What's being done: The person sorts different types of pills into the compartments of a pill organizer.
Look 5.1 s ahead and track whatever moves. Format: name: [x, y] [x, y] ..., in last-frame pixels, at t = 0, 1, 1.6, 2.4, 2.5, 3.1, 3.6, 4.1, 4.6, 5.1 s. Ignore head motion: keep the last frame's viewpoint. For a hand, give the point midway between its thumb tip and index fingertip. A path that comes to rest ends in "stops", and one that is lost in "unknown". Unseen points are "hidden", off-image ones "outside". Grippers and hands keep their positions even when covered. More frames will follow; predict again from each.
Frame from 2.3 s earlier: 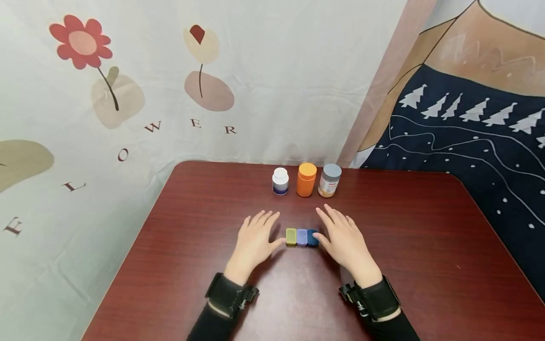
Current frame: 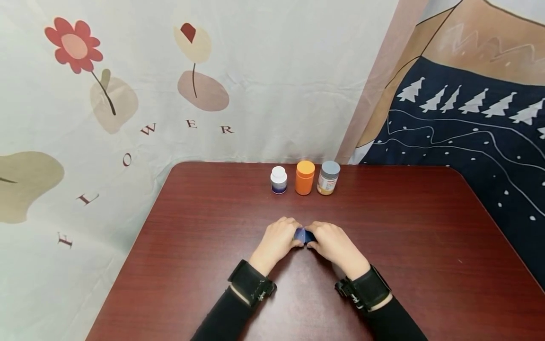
left hand: [305, 238] [305, 239] [305, 238] [301, 235] [300, 235] [294, 236] stops
right hand: [309, 239] [309, 219] [308, 215] [307, 214] [308, 214] [315, 205] [319, 190] [320, 172] [318, 169] [323, 165]

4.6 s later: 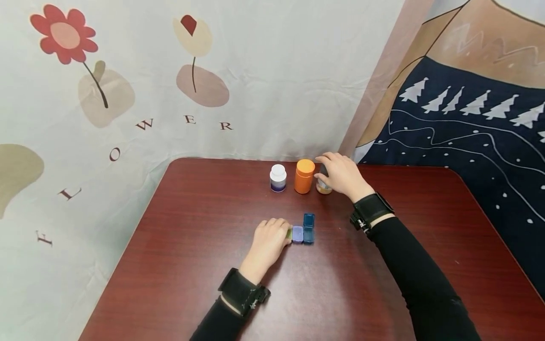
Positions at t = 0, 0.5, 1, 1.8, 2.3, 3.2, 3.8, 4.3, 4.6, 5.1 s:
gray pill bottle: [324, 182] [324, 181] [325, 181] [330, 206] [327, 239] [300, 279] stops
gray bottle cap with orange lining: [328, 167] [327, 166] [329, 167] [336, 194] [336, 228] [306, 275] stops
left hand: [293, 236] [293, 236] [293, 235] [287, 231] [292, 248] [306, 277] stops
right hand: [318, 168] [324, 164] [327, 166] [333, 191] [330, 227] [298, 272] stops

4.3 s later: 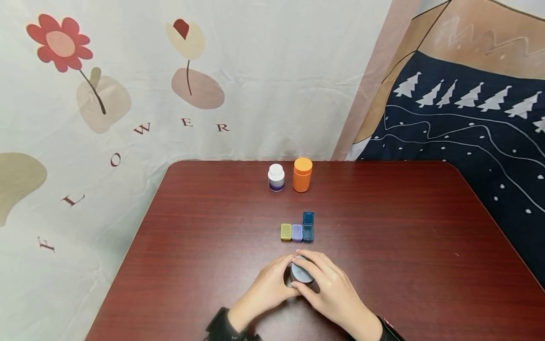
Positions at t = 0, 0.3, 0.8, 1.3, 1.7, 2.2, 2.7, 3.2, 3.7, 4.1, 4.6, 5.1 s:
right hand: [294, 272] [293, 270] [297, 270] [296, 275] [296, 280] [300, 276] [309, 276] [299, 274] [300, 277] [298, 276] [303, 271] [306, 274]

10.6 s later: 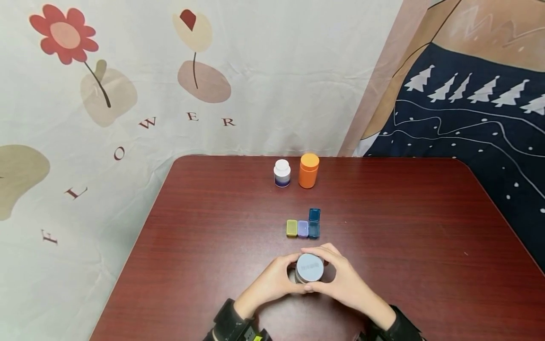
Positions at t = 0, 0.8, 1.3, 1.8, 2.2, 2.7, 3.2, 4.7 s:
gray bottle cap with orange lining: [310, 267] [310, 267] [311, 268] [317, 265] [342, 262] [369, 262] [382, 269] [384, 270]
left hand: [315, 276] [315, 275] [315, 277] [316, 276] [317, 276] [316, 276] [317, 276] [293, 248]
right hand: [304, 271] [303, 274] [307, 271] [313, 267] [336, 266] [371, 272] [384, 276] [331, 269]

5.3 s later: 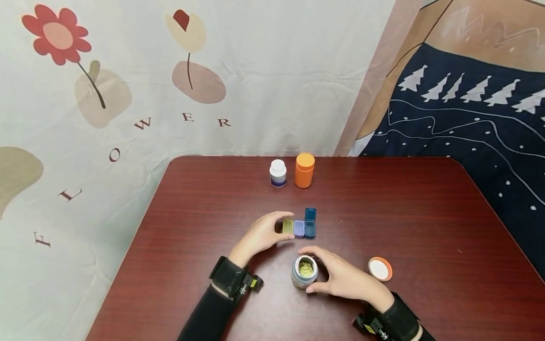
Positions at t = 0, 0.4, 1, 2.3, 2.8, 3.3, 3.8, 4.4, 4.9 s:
gray pill bottle: [304, 272] [304, 271] [304, 272] [333, 225] [330, 225] [324, 224] [321, 223] stops
right hand: [303, 273] [301, 274] [301, 275] [331, 227] [329, 226] [324, 224] [323, 222] [320, 218] [321, 218]

